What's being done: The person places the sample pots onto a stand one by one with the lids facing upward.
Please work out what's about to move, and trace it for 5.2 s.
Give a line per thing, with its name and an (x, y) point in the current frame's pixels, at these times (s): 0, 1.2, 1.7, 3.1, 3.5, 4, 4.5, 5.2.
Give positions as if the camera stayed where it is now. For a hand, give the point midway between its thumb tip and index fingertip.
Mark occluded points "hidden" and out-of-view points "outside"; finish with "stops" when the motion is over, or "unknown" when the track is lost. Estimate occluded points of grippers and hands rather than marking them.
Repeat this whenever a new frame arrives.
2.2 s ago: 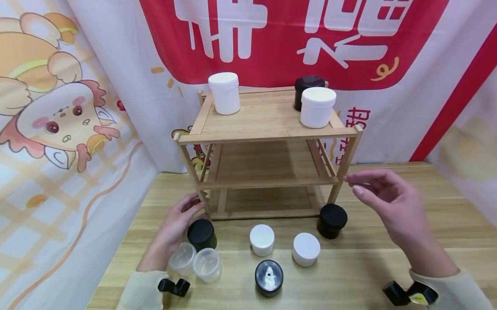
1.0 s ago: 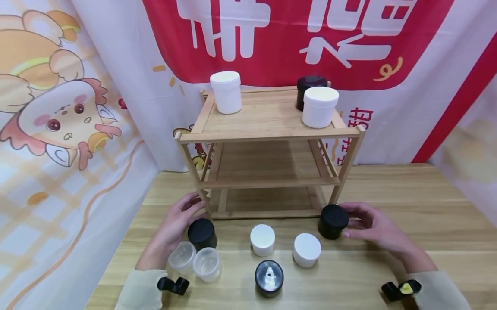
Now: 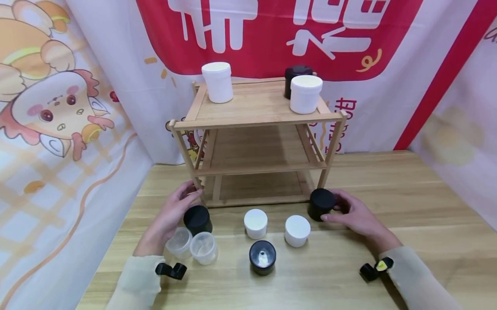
large matte black pot: (321, 205) (324, 204) (344, 187) (356, 133) (340, 124) (303, 88) (275, 60) (247, 75)
right hand: (319, 204) (323, 202) (344, 185) (357, 122) (342, 111) (306, 75) (275, 47) (246, 64)

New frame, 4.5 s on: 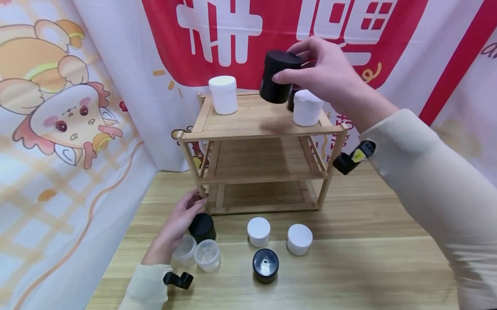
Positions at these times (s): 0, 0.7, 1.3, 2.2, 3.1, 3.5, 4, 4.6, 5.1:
large matte black pot: (279, 77) (252, 89) (249, 96) (254, 94) stops
right hand: (279, 64) (251, 78) (248, 87) (252, 85) (254, 60) (279, 63) (327, 103) (331, 175) (303, 219)

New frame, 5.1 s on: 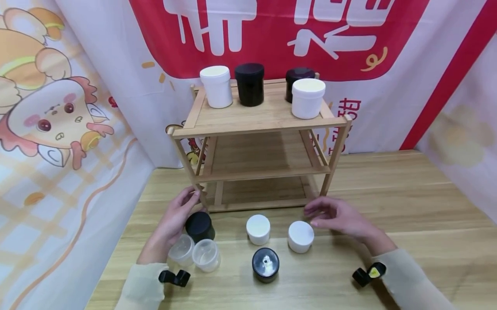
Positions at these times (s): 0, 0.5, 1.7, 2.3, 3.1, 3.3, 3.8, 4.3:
white pot: (301, 237) (301, 237) (301, 234) (303, 229) (301, 187) (293, 171) (268, 136) (266, 108)
right hand: (304, 216) (299, 233) (297, 229) (299, 224) (297, 181) (289, 163) (266, 129) (262, 101)

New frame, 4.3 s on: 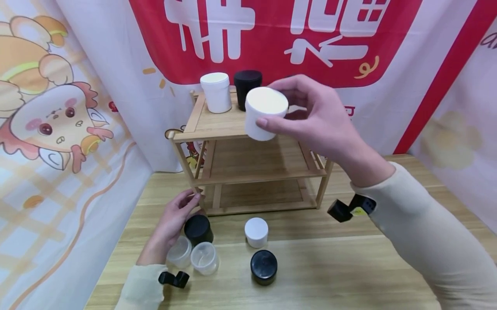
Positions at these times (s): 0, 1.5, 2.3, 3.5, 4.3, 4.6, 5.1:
white pot: (265, 113) (239, 114) (231, 110) stops
right hand: (261, 106) (234, 107) (228, 102) (259, 93) (304, 163) (295, 183) (280, 198)

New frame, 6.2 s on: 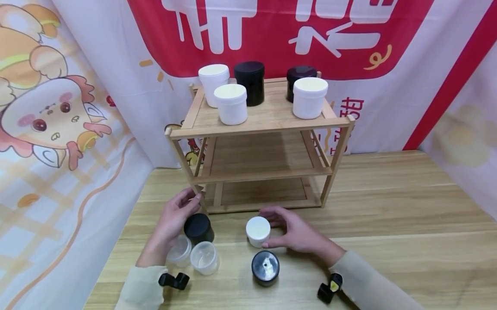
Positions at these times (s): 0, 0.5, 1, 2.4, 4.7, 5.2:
small white pot: (258, 232) (258, 231) (258, 231) (278, 177) (276, 134) (277, 134)
right hand: (258, 228) (257, 230) (255, 231) (278, 179) (285, 117) unknown

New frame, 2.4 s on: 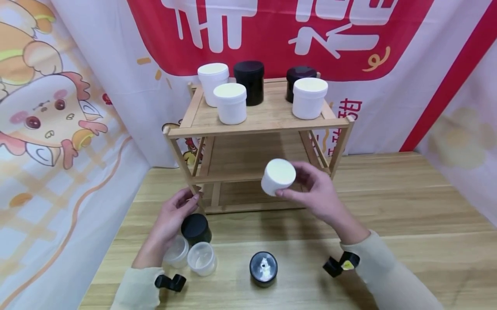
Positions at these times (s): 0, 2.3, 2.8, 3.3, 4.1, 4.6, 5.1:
small white pot: (277, 177) (274, 134) stops
right hand: (277, 179) (284, 118) unknown

